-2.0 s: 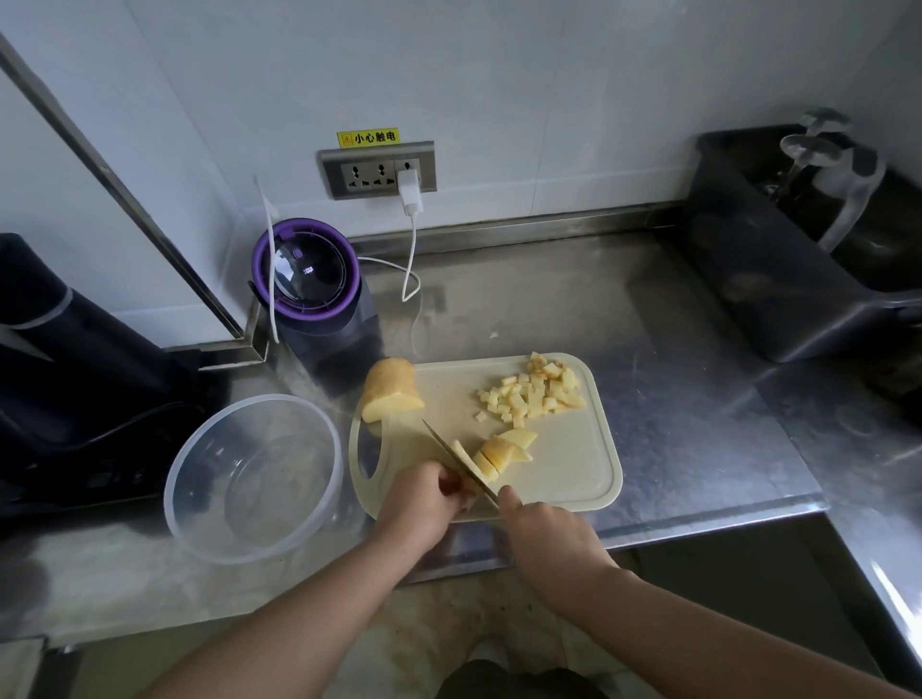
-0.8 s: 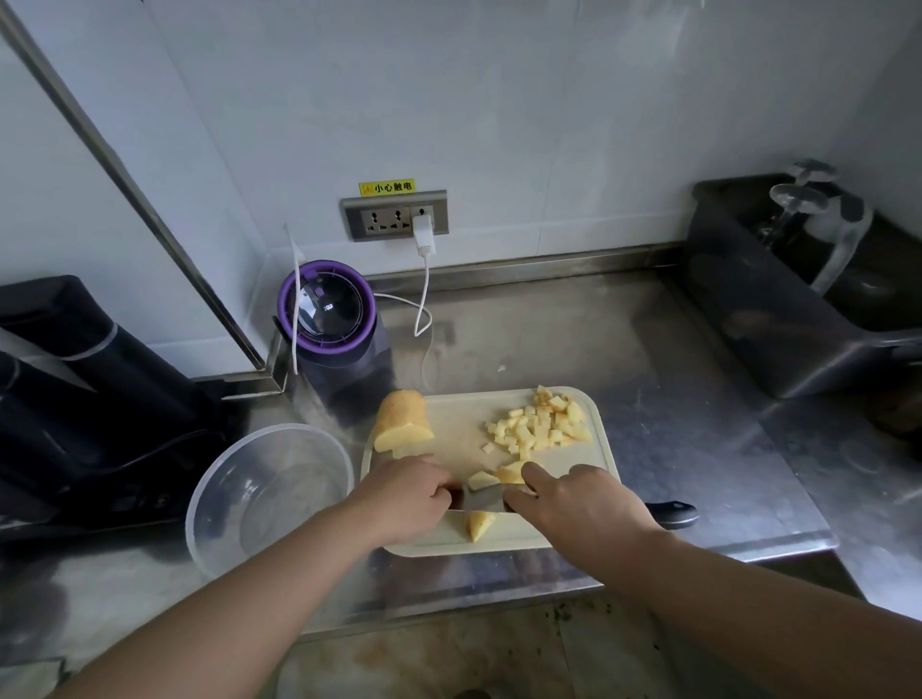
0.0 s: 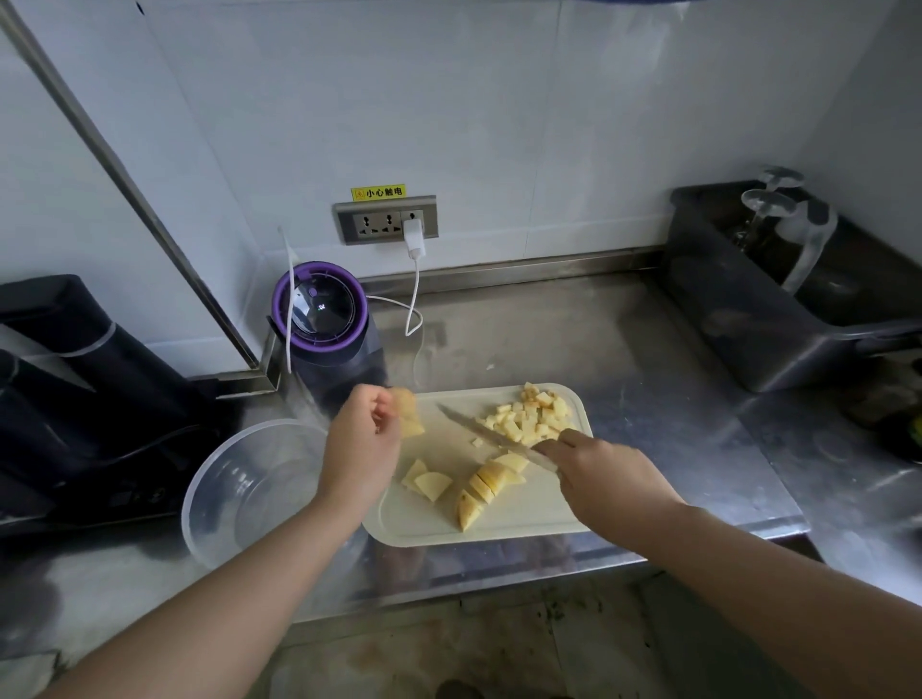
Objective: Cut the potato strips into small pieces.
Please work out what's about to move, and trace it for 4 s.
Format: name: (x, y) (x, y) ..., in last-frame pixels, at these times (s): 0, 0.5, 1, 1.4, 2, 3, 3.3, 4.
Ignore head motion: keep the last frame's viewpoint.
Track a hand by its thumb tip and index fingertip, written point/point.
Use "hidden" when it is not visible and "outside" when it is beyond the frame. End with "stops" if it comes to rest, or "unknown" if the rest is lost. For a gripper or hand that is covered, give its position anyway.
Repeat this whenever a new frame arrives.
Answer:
kitchen knife with black handle: (516, 447) (583, 479) (575, 513) (540, 496) (499, 472) (525, 465) (535, 476) (531, 484)
bunch of potato slices: (497, 474) (497, 475) (502, 471) (484, 461) (434, 455) (444, 449) stops
potato wedge with skin: (468, 510) (468, 510) (468, 510) (468, 510) (468, 510) (468, 510) (472, 506) (502, 483)
left hand: (385, 411)/(393, 401) (498, 502)/(474, 457) (504, 488)/(492, 446) (487, 464)/(471, 439) (444, 458)/(422, 429) (428, 467)/(452, 450) (479, 509)/(462, 485) (499, 481)/(492, 480)
right hand: (565, 463)/(525, 435) (616, 508)/(603, 498) (613, 541)/(605, 547) (581, 523)/(565, 515) (543, 506)/(516, 472) (565, 484)/(541, 462) (579, 495)/(558, 486) (583, 529)/(558, 491)

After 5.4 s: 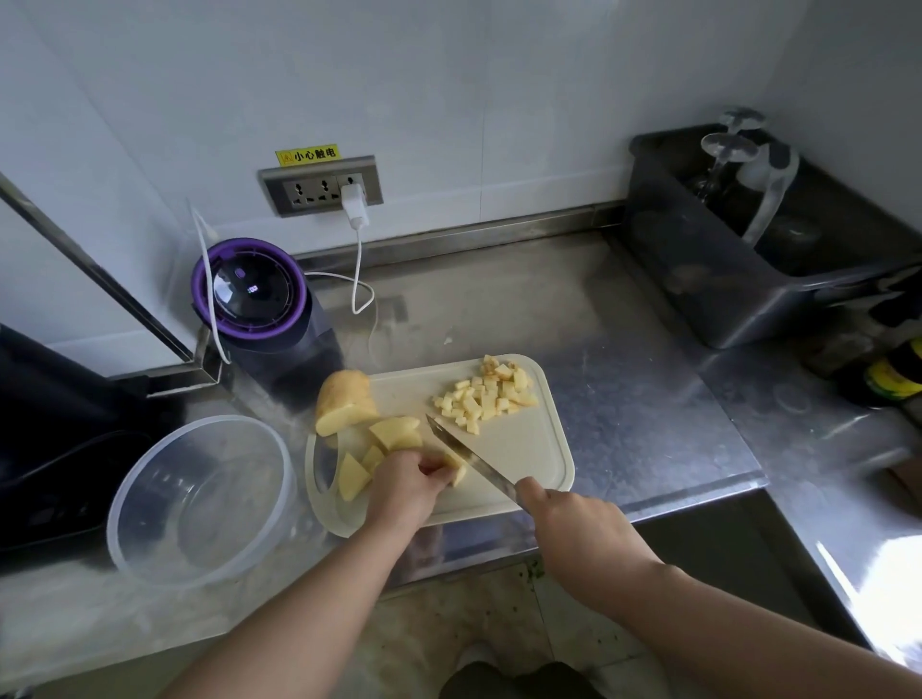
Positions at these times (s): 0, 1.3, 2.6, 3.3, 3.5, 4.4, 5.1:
kitchen knife with black handle: (487, 470) (483, 481) (487, 486) (494, 486) (508, 474) (544, 454) (563, 458)
potato wedge with skin: (455, 470) (451, 475) (460, 450) (460, 450) (460, 450) (460, 450) (499, 471)
left hand: (457, 464)/(449, 467) (452, 467)/(443, 470) (427, 449)/(428, 440) (416, 472)/(399, 489) (399, 462)/(413, 458) (431, 463)/(435, 436) (491, 465)/(491, 440)
right hand: (549, 525)/(518, 490) (546, 534)/(516, 508) (544, 534)/(514, 498) (564, 493)/(508, 464) (580, 481)/(520, 453) (589, 470)/(571, 473) (612, 482)/(592, 482)

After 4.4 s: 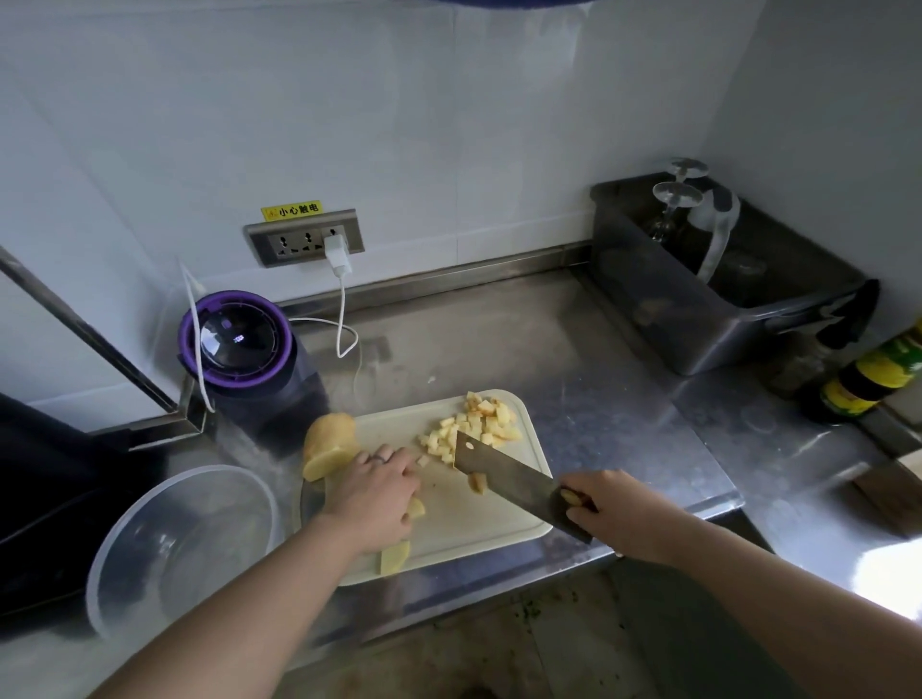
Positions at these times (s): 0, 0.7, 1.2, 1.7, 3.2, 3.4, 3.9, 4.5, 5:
kitchen knife with black handle: (527, 487) (546, 490) (531, 503) (514, 520) (541, 527) (549, 522) (572, 482) (527, 505) (515, 505)
potato wedge with skin: (477, 481) (481, 507) (485, 520) (483, 515) (461, 514) (483, 514) (482, 489) (476, 488) (473, 487)
left hand: (417, 503)/(421, 475) (477, 501)/(475, 477) (472, 503)/(473, 507) (469, 505)/(475, 513) (439, 485)/(445, 473) (470, 484)/(495, 493) (483, 485)/(480, 466) (478, 478)/(468, 474) (467, 482)/(462, 473)
right hand: (571, 501)/(554, 504) (593, 511)/(575, 512) (569, 533)/(553, 512) (582, 553)/(541, 521) (604, 550)/(549, 505) (600, 536)/(552, 495) (628, 522)/(599, 495) (595, 549)/(554, 514) (578, 551)/(544, 516)

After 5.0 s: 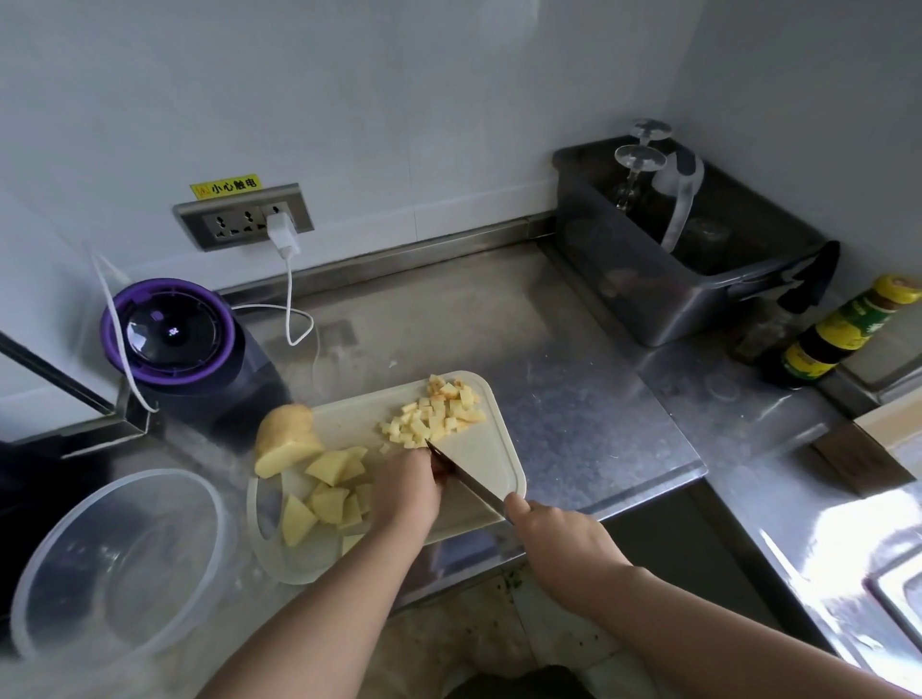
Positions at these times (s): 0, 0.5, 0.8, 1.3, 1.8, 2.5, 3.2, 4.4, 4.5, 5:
kitchen knife with black handle: (480, 490) (514, 455) (517, 454) (497, 482) (479, 495) (476, 495) (501, 469) (458, 500) (463, 496) (473, 500)
potato wedge with skin: (439, 473) (453, 473) (452, 419) hidden hidden hidden hidden hidden hidden hidden
left hand: (432, 468)/(427, 459) (451, 480)/(454, 465) (443, 436)/(446, 435) (422, 498)/(425, 475) (431, 485)/(421, 475) (432, 476)/(428, 471) (433, 483)/(437, 454) (421, 482)/(414, 469) (425, 479)/(416, 471) (365, 448)/(373, 438)
right hand: (544, 532)/(510, 499) (567, 504)/(549, 480) (552, 495)/(547, 475) (540, 517)/(527, 501) (548, 526)/(509, 503) (547, 525)/(507, 500) (548, 504)/(533, 485) (512, 546)/(485, 512) (523, 539)/(498, 513) (523, 524)/(501, 498)

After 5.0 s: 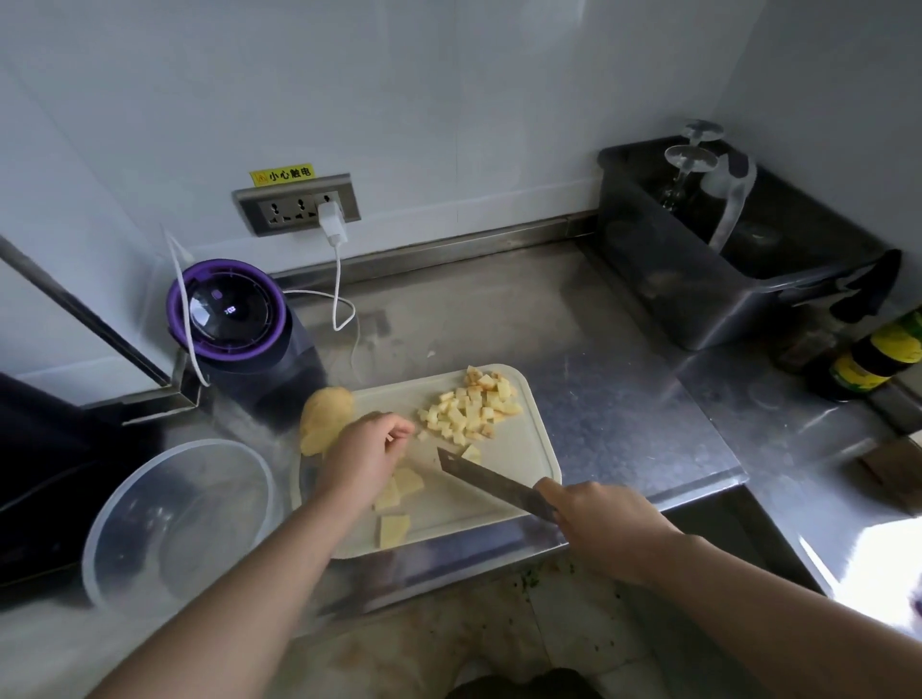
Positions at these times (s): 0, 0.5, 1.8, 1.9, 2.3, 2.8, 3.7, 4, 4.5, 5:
kitchen knife with black handle: (507, 490) (504, 454) (494, 454) (497, 454) (486, 479) (477, 482) (484, 461) (494, 459) (487, 474) (480, 473)
flat potato slice: (393, 530) (393, 530) (436, 507) (441, 490) (442, 485) (440, 483) (438, 483) (438, 483) (440, 483) (446, 472)
left hand: (403, 433)/(410, 424) (397, 472)/(411, 448) (418, 511)/(436, 478) (422, 492)/(438, 461) (451, 486)/(436, 451) (446, 485)/(433, 456) (404, 483)/(403, 473) (429, 471)/(426, 468) (442, 491)/(429, 458) (450, 475)/(439, 450)
right hand: (556, 517)/(535, 490) (552, 479)/(534, 458) (533, 475)/(520, 454) (538, 475)/(525, 456) (525, 509)/(513, 487) (517, 527)/(506, 496) (527, 487)/(508, 463) (533, 488)/(515, 458) (529, 504)/(513, 480) (533, 510)/(511, 485)

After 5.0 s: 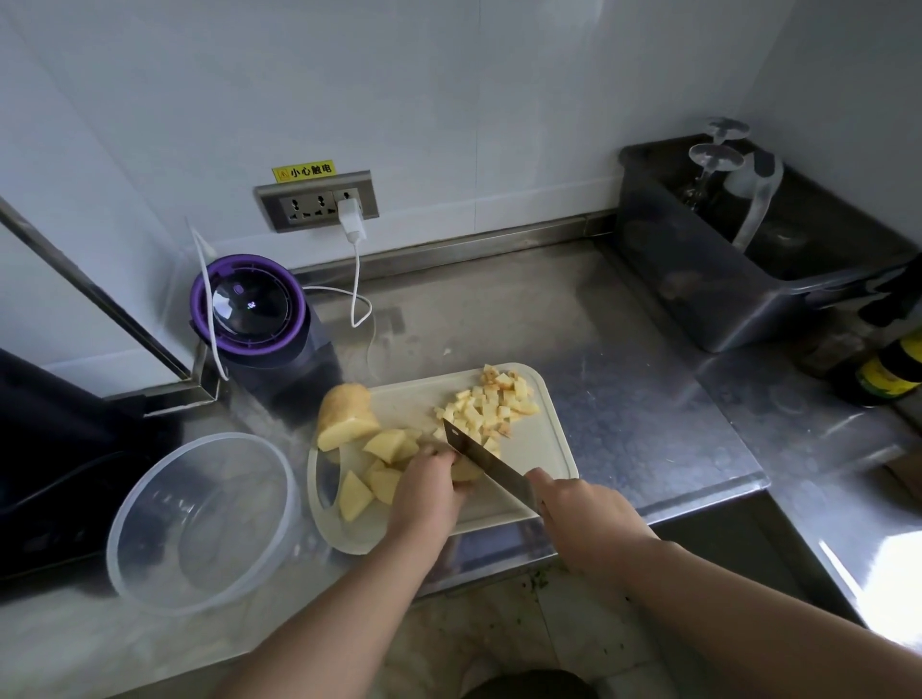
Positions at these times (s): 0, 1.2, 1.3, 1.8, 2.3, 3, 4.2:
left hand: (470, 472)/(458, 448) (455, 465)/(450, 461) (456, 465)/(451, 462) (456, 466)/(453, 461) (457, 469)/(451, 465) (452, 466)/(452, 465) (446, 478)/(444, 458)
right hand: (554, 510)/(531, 485) (552, 518)/(517, 479) (554, 520)/(520, 483) (549, 521)/(521, 486) (536, 521)/(512, 488) (531, 530)/(512, 492) (538, 524)/(512, 488)

